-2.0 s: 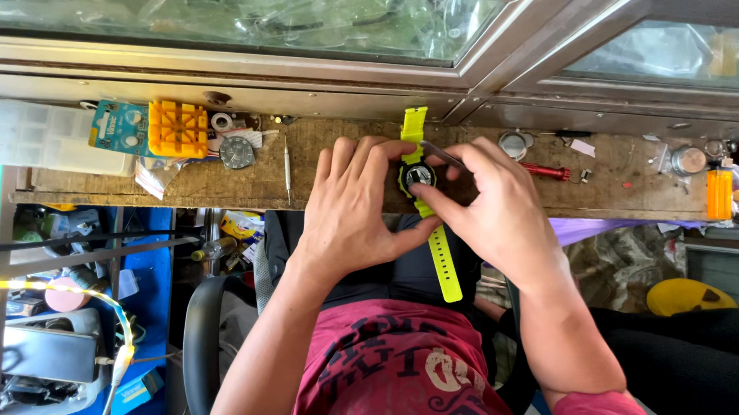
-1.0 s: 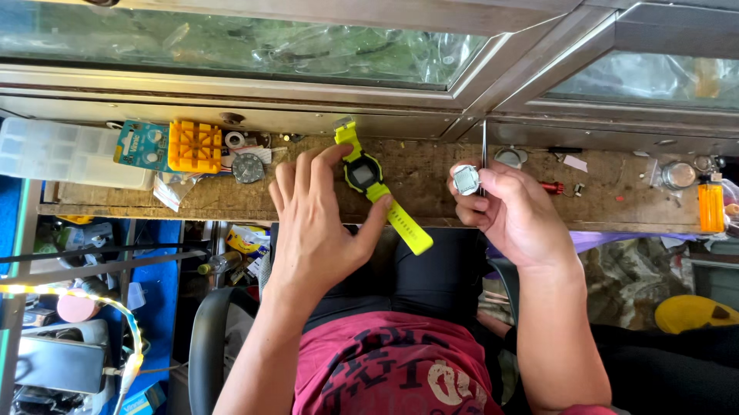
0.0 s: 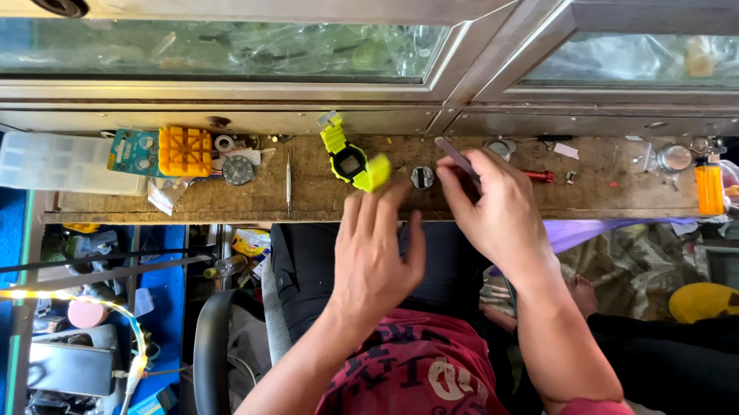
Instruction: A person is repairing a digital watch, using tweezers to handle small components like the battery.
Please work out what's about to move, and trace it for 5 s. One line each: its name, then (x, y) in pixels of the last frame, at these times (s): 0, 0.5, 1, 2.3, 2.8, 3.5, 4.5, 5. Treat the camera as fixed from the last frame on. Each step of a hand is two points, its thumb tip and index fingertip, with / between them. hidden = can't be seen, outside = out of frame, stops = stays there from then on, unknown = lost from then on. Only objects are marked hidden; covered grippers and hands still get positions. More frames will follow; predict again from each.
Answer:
metal tweezers: (458, 159) (439, 174) (517, 184) (485, 215) (483, 213) (482, 204) (472, 216) (470, 215)
left hand: (410, 213)/(408, 183) (428, 190)/(422, 161) (440, 198)/(435, 160) (426, 196)/(420, 164) (423, 193)/(420, 159) (421, 192)/(420, 168) stops
right hand: (439, 172)/(442, 166) (437, 180)/(430, 163) (518, 188)/(491, 161) (457, 202)/(464, 200) (450, 197)/(455, 195) (448, 192)/(450, 185) (444, 201)/(446, 202) (446, 198)/(445, 203)

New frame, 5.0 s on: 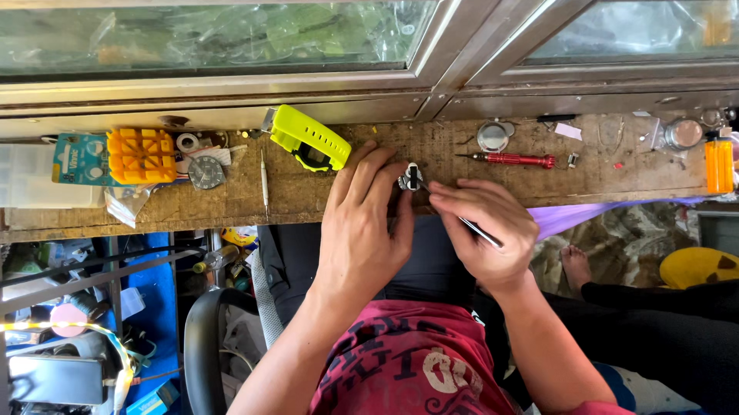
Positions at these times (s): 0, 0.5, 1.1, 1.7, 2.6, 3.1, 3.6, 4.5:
metal tweezers: (462, 216) (465, 215) (476, 207) (476, 205) (477, 210) (479, 207) (478, 212) (468, 217)
right hand: (434, 197)/(434, 202) (437, 196)/(437, 202) (443, 190)/(447, 194) (449, 188)/(452, 193) (445, 193)/(450, 195) (453, 195)/(459, 197) (447, 201)/(456, 199) (436, 198)/(440, 199)

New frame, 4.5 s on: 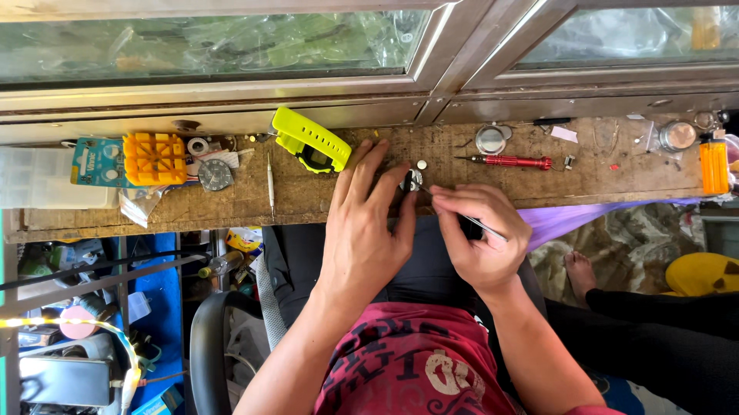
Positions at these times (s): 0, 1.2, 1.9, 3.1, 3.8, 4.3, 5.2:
metal tweezers: (465, 214) (455, 226) (455, 228) (533, 215) (434, 163) (491, 175) (480, 173)
small silver button battery: (421, 164) (421, 164) (421, 164) (421, 164) (417, 164) (454, 164) hidden
left hand: (413, 192)/(408, 166) (413, 194)/(403, 168) (414, 196)/(403, 171) (408, 192)/(397, 170) (412, 190)/(388, 165) (412, 193)/(389, 178) (418, 192)/(398, 161)
right hand: (435, 196)/(439, 198) (431, 205)/(428, 210) (429, 202)/(428, 207) (517, 184)/(488, 171) (423, 172)/(421, 159) (457, 169)/(458, 166) (428, 179)/(434, 168)

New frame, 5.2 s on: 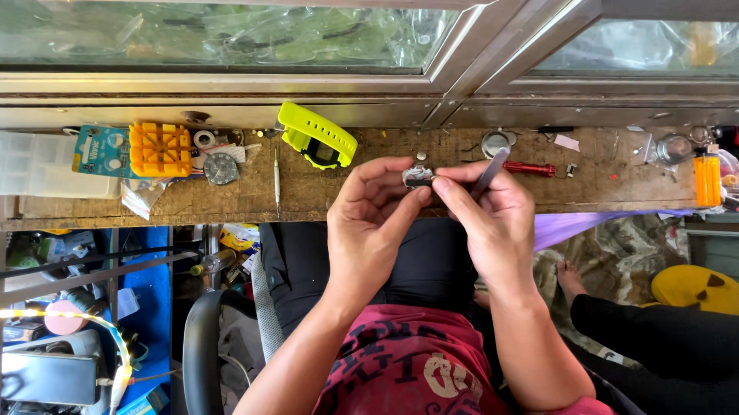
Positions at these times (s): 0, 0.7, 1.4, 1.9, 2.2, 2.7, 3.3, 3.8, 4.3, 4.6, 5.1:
round digital watch module: (418, 178) (418, 182) (431, 196) (403, 188) (397, 186) (405, 186) (407, 183) (403, 183) (399, 180) (401, 181) (410, 191)
metal tweezers: (488, 175) (482, 189) (483, 168) (477, 168) (457, 167) (469, 155) (462, 160) (455, 181) (444, 191) (450, 195) (462, 199)
small silver button battery: (421, 156) (421, 156) (421, 156) (421, 156) (421, 156) (425, 168) (418, 176) hidden hidden hidden hidden
left hand: (428, 192)/(409, 160) (427, 192)/(407, 167) (437, 216)/(425, 186) (406, 202)/(407, 168) (392, 201)/(392, 153) (396, 195)/(402, 169) (398, 194)/(406, 167) (394, 193)/(401, 165) (392, 190)/(395, 163) (394, 192)/(395, 163) (402, 195)/(399, 160)
right hand: (437, 180)/(443, 169) (436, 191)/(440, 174) (443, 205)/(449, 184) (432, 194)/(437, 177) (425, 168)/(426, 150) (430, 168)/(431, 162) (422, 174)/(423, 168) (417, 184)/(414, 177) (407, 192)/(408, 177) (405, 191)/(407, 173) (416, 200)/(417, 171)

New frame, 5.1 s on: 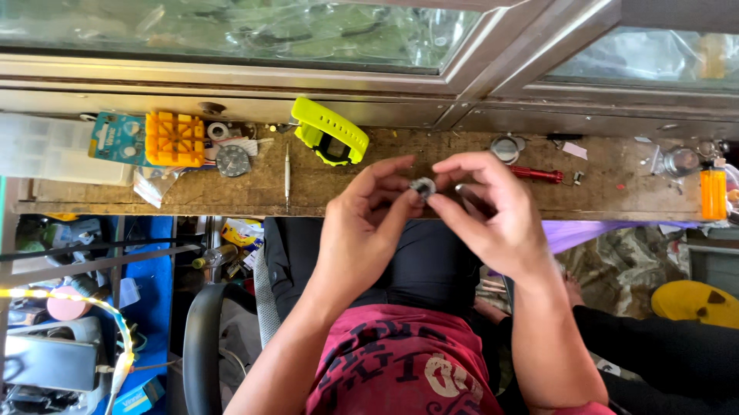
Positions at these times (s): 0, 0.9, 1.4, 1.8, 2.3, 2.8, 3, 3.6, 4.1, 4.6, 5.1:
neon yellow watch case with strap: (333, 139) (333, 137) (335, 137) (335, 137) (335, 137) (335, 137) (335, 137) (335, 137) (335, 137) (340, 142) (392, 187)
round digital watch module: (423, 189) (464, 174) (455, 173) (434, 175) (428, 168) (431, 170) (428, 170) (429, 167) (447, 158) (450, 155) (456, 158)
metal tweezers: (473, 199) (504, 156) (488, 154) (474, 152) (477, 148) (478, 148) (481, 159) (487, 175) (494, 171) (494, 166) (499, 171)
left hand: (414, 193)/(412, 158) (357, 153)/(316, 126) (423, 188)/(425, 155) (426, 187)/(428, 169) (425, 184)/(410, 153) (431, 186)/(420, 154) (418, 179)/(418, 150) (422, 179)/(409, 138) (350, 177)/(330, 159) (338, 148)/(318, 128) (445, 205)/(374, 132)
right hand: (428, 198)/(431, 170) (482, 174)/(463, 156) (472, 161)/(465, 177) (449, 158)/(440, 174) (447, 160)/(439, 156) (449, 161)/(440, 158) (442, 177)/(440, 159) (436, 182)/(443, 152) (446, 178)/(459, 147) (449, 172)/(461, 143) (454, 174)/(467, 147)

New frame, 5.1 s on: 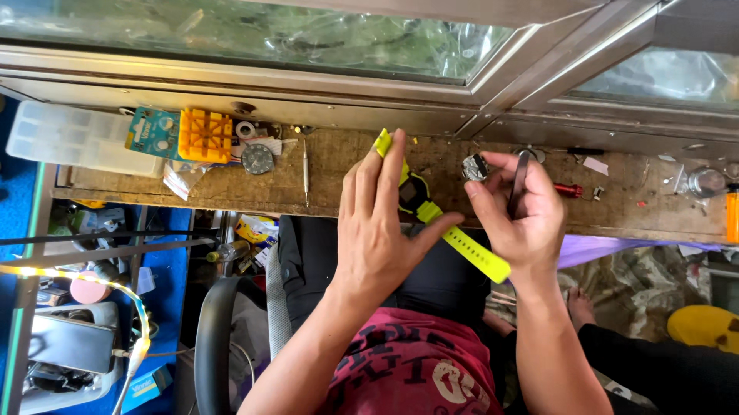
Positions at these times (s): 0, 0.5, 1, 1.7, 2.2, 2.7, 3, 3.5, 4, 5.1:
round digital watch module: (476, 167) (467, 170) (458, 174) (450, 185) (450, 186) (448, 188) (446, 187) (445, 188) (443, 186) hidden
metal tweezers: (518, 182) (512, 183) (504, 179) (497, 175) (476, 183) (483, 185) (478, 182) (472, 184) (458, 186) (421, 190)
left hand: (463, 214)/(398, 138) (476, 231)/(391, 138) (471, 231)/(386, 140) (470, 233)/(399, 142) (469, 232)/(400, 144) (469, 233)/(400, 144) (469, 231)/(399, 142) (469, 231)/(398, 143) (469, 232)/(397, 141) (447, 222)/(385, 140)
right hand: (473, 183)/(487, 157) (464, 187)/(480, 160) (456, 189)/(472, 169) (459, 185)/(483, 181) (456, 199)/(448, 170) (457, 199)/(467, 182) (455, 196)/(465, 183) (452, 198)/(459, 186) (447, 198)/(453, 188) (413, 204)/(421, 196)

